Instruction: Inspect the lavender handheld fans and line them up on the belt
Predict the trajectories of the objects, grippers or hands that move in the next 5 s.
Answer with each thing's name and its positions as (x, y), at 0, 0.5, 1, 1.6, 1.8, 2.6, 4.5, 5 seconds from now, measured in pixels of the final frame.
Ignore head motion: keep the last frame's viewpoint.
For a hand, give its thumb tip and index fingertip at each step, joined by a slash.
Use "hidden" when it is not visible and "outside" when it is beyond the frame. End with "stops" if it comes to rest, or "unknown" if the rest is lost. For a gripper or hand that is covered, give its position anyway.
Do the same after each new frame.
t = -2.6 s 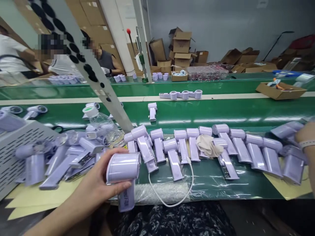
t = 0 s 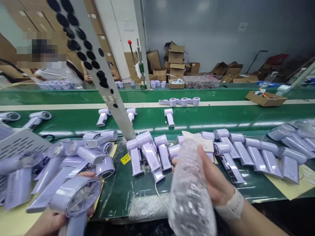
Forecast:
lavender handheld fan: hidden (118, 178) (102, 192) (81, 210) (106, 186) (196, 168) (148, 141) (135, 156)
lavender handheld fan: (169, 117) (169, 117) (169, 117) (169, 117) (169, 117) (169, 117) (169, 117) (143, 121)
off-white wiping cloth: (199, 141) (199, 141) (199, 141) (199, 141) (199, 141) (208, 162) (202, 142) (202, 142)
clear plastic bottle with white and green cap: (190, 190) (219, 193) (203, 180) (106, 134) stops
right hand: (197, 141)/(179, 153) (212, 158)/(197, 171) (200, 144)/(189, 154) (125, 149)/(125, 133) (188, 133)/(187, 134) (203, 159)/(201, 143) (227, 116)/(229, 115) (161, 135)/(149, 132)

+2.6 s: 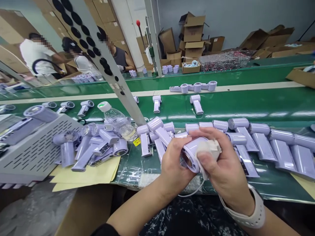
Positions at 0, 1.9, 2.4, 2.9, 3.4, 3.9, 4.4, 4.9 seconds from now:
lavender handheld fan: (194, 156) (152, 127) (137, 139) (176, 160) (161, 142) (154, 142) (154, 144) (149, 145)
lavender handheld fan: (197, 104) (197, 104) (147, 108) (193, 161) (176, 134) (157, 134) (162, 139) (154, 138)
off-white wiping cloth: (209, 152) (210, 131) stops
white charging cable: (190, 195) (190, 195) (190, 195) (189, 198) (188, 202) (182, 204) (182, 206) (186, 209)
left hand: (202, 157)/(193, 142) (155, 132)/(146, 124) (120, 138)/(144, 133) (169, 144)/(183, 157) (152, 136)/(169, 142) (139, 141)/(163, 139) (137, 140)/(165, 146) (133, 139)/(161, 146)
right hand: (200, 148)/(201, 131) (248, 102)/(251, 101) (164, 122)/(153, 118) (203, 161)/(199, 155) (191, 169)/(198, 185) (176, 176)/(181, 189) (173, 177)/(183, 195) (181, 176)/(177, 186)

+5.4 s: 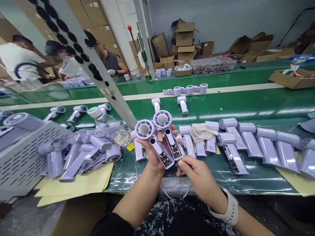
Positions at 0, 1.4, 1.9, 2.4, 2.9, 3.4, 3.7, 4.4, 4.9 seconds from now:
lavender handheld fan: (152, 142) (161, 158) (169, 164) (174, 171) (173, 176) (164, 164) (158, 140) (166, 146) (163, 145)
lavender handheld fan: (167, 132) (175, 156) (184, 175) (193, 176) (188, 183) (181, 155) (206, 141) (196, 146) (199, 150)
off-white wiping cloth: (202, 132) (195, 128) (191, 150) (187, 144) (178, 145) (187, 143) (193, 141) (209, 137) (209, 137)
left hand: (139, 137)/(161, 143) (148, 148)/(169, 162) (156, 152)/(178, 174) (163, 152)/(181, 182) (167, 152)/(180, 181) (159, 167)/(175, 171) (161, 150)/(168, 139) (177, 165)/(175, 149) (171, 156)/(171, 149)
right hand: (179, 161)/(180, 176) (195, 129)/(193, 132) (187, 138)/(179, 142) (181, 146)/(166, 137) (168, 150)/(166, 154) (193, 148)/(194, 130) (192, 165)/(188, 145) (194, 158)/(188, 160) (195, 157)/(190, 160)

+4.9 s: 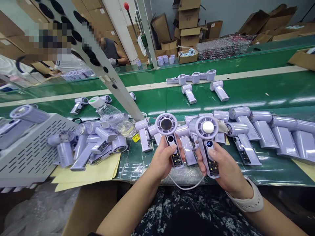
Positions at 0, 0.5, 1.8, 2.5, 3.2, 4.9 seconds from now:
lavender handheld fan: (169, 136) (175, 139) (174, 140) (183, 145) (182, 146) (197, 164)
lavender handheld fan: (208, 141) (204, 141) (207, 141) (209, 149) (215, 149) (240, 155)
left hand: (179, 147)/(177, 140) (184, 150)/(181, 145) (184, 156)/(180, 143) (175, 145)/(180, 143) (183, 148)/(184, 142) (196, 163)/(199, 148)
right hand: (205, 148)/(198, 151) (203, 148)/(196, 153) (206, 147)/(199, 145) (216, 147)/(200, 146) (223, 142)/(208, 145) (220, 163)/(237, 117)

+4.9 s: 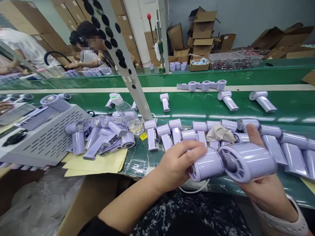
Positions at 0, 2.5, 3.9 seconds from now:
lavender handheld fan: (228, 100) (222, 98) (165, 135)
lavender handheld fan: (262, 101) (234, 94) (178, 125)
white charging cable: (193, 192) (193, 192) (190, 201)
left hand: (204, 165)/(210, 150) (170, 139)/(175, 147) (151, 134)/(175, 138)
right hand: (228, 168)/(248, 127) (229, 105)/(231, 105) (188, 160)/(185, 175)

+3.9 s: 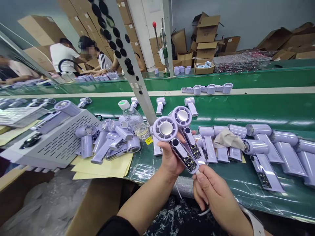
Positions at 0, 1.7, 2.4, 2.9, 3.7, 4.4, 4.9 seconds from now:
lavender handheld fan: (173, 142) (168, 140) (191, 148) (189, 147) (191, 147) (191, 144) (193, 147)
lavender handheld fan: (188, 132) (219, 150) (217, 151) (221, 154) (221, 153) (223, 153) (225, 155)
white charging cable: (201, 213) (198, 197) stops
left hand: (160, 142)/(184, 145) (172, 138)/(175, 133) (199, 165)/(196, 153) (196, 157)/(194, 147) (198, 155)/(194, 148) (200, 159)/(194, 149) (202, 164)/(196, 150)
right hand: (197, 168)/(194, 184) (209, 159)/(204, 149) (214, 161)/(207, 153) (219, 163)/(210, 156) (218, 159)/(211, 155) (219, 159)/(212, 157) (222, 161)/(213, 159)

